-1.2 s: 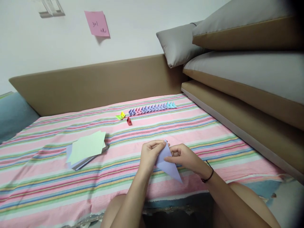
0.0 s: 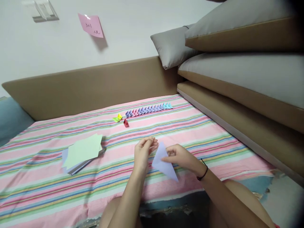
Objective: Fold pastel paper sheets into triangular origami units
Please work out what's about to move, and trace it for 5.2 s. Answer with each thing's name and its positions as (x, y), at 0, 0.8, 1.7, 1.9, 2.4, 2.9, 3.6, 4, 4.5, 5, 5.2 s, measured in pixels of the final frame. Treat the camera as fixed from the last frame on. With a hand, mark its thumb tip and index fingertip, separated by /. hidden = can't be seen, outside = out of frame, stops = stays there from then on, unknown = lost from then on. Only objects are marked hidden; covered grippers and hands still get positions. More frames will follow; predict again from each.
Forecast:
lavender origami paper: (163, 162) (165, 145) (166, 145) (167, 144) (167, 145) (164, 146) (170, 144) (171, 145) (167, 144) (168, 146) (168, 151)
left hand: (155, 138)/(155, 139) (163, 142)/(163, 138) (170, 150)/(167, 138) (166, 145)/(165, 137) (161, 147)/(165, 136) (157, 144)/(162, 138) (169, 149)/(162, 143) (169, 148)/(166, 148) (169, 148)/(165, 148) (167, 149)/(164, 151) (168, 150)/(166, 150)
right hand: (162, 160)/(168, 161) (167, 141)/(163, 138) (167, 143)/(166, 139) (169, 142)/(167, 137) (171, 145)/(167, 140) (174, 144)/(165, 141) (172, 138)/(173, 140) (170, 141)/(174, 142) (167, 144)/(165, 141) (173, 138)/(171, 140) (171, 140)/(170, 145)

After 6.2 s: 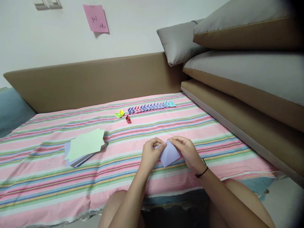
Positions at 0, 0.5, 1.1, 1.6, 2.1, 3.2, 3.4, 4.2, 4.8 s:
lavender origami paper: (169, 153) (169, 156) (170, 155) (167, 151) (163, 146) (161, 143) (164, 139) (163, 147) (165, 146)
left hand: (167, 144)/(165, 146) (167, 144)/(166, 146) (169, 147)/(166, 143) (167, 144)/(164, 141) (162, 139)/(157, 136) (154, 134)/(153, 135) (157, 135)/(150, 129) (160, 140)/(159, 137) (164, 143)/(162, 137)
right hand: (170, 139)/(168, 141) (168, 141)/(168, 144) (168, 143)/(167, 144) (168, 142)/(168, 143) (171, 139)/(171, 142) (164, 148)/(166, 152) (167, 144)/(168, 149) (172, 149)/(169, 145) (173, 148)/(170, 145)

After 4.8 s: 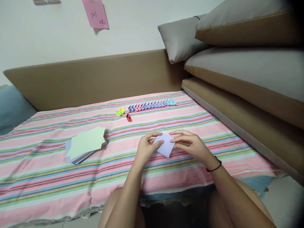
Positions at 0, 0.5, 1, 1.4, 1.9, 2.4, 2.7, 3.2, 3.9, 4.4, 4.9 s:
lavender origami paper: (165, 144) (167, 143) (169, 142) (172, 142) (173, 143) (172, 145) (171, 145) (171, 146) stops
left hand: (165, 141)/(163, 135) (170, 151)/(168, 134) (171, 148)/(169, 133) (170, 143)/(169, 136) (171, 140)/(167, 138) (169, 138)/(167, 138) (169, 138)/(168, 139) (168, 137)/(168, 138) (168, 139)/(168, 140) stops
right hand: (173, 146)/(171, 143) (176, 142)/(175, 141) (174, 148)/(169, 142) (176, 141)/(174, 140) (173, 138)/(177, 136) (171, 140)/(175, 133) (171, 140)/(175, 133) (171, 141)/(173, 132) (173, 142)/(175, 133) stops

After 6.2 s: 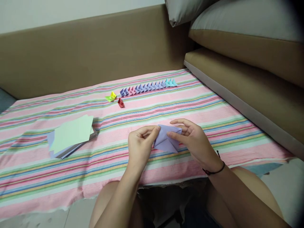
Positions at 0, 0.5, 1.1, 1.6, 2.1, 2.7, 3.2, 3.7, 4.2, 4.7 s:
lavender origami paper: (167, 137) (165, 136) (166, 136) (167, 136) (168, 143) (169, 135) (169, 134) (165, 125) (159, 116) (164, 114)
left hand: (160, 128)/(161, 129) (158, 126)/(158, 128) (158, 126)/(159, 127) (160, 127)/(161, 128) (165, 131)/(166, 134) (161, 126)/(163, 126) (161, 126)/(163, 126) (154, 123)/(155, 125) (153, 124)/(152, 126) (157, 125)/(159, 127)
right hand: (169, 132)/(170, 123) (174, 127)/(174, 120) (180, 123)/(174, 119) (173, 133)/(171, 124) (167, 140)/(168, 134) (163, 138)/(163, 128) (161, 140)/(160, 129) (166, 132)/(164, 124) (168, 130)/(176, 116) (174, 126)/(177, 125)

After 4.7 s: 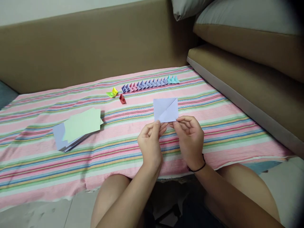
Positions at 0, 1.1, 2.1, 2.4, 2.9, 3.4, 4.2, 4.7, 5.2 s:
lavender origami paper: (166, 110) (169, 112) (170, 115) (163, 124) (171, 128) (170, 128) (166, 124) (168, 123) (169, 129)
left hand: (158, 121)/(160, 123) (160, 119)/(160, 122) (165, 122)/(162, 120) (167, 127)/(163, 124) (162, 127)/(158, 123) (170, 129)/(165, 124) (164, 124)/(161, 123) (160, 123)/(161, 121) (159, 129)/(161, 129)
right hand: (175, 122)/(178, 121) (172, 122)/(169, 127) (172, 123)/(173, 126) (168, 129)/(168, 130) (174, 131)/(173, 131) (172, 129)/(170, 130) (174, 125)/(171, 125) (179, 125)/(175, 122) (180, 134)/(176, 127)

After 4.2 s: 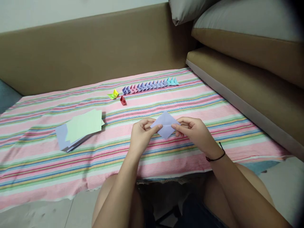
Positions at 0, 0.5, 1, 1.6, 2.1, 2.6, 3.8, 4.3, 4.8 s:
lavender origami paper: (165, 125) (167, 123) (168, 130) (168, 128) (168, 131) stops
left hand: (163, 125)/(160, 123) (159, 123)/(161, 122) (158, 130)/(160, 129) (168, 132)/(167, 127) (168, 127)/(163, 119) (166, 125)/(163, 122) (161, 122)/(160, 121) stops
right hand: (173, 125)/(170, 126) (178, 126)/(174, 122) (179, 133)/(175, 127) (178, 127)/(175, 129) (173, 127)/(174, 127) (171, 127)/(173, 123) (164, 130)/(164, 124) (165, 129)/(167, 122) (168, 128)/(168, 124)

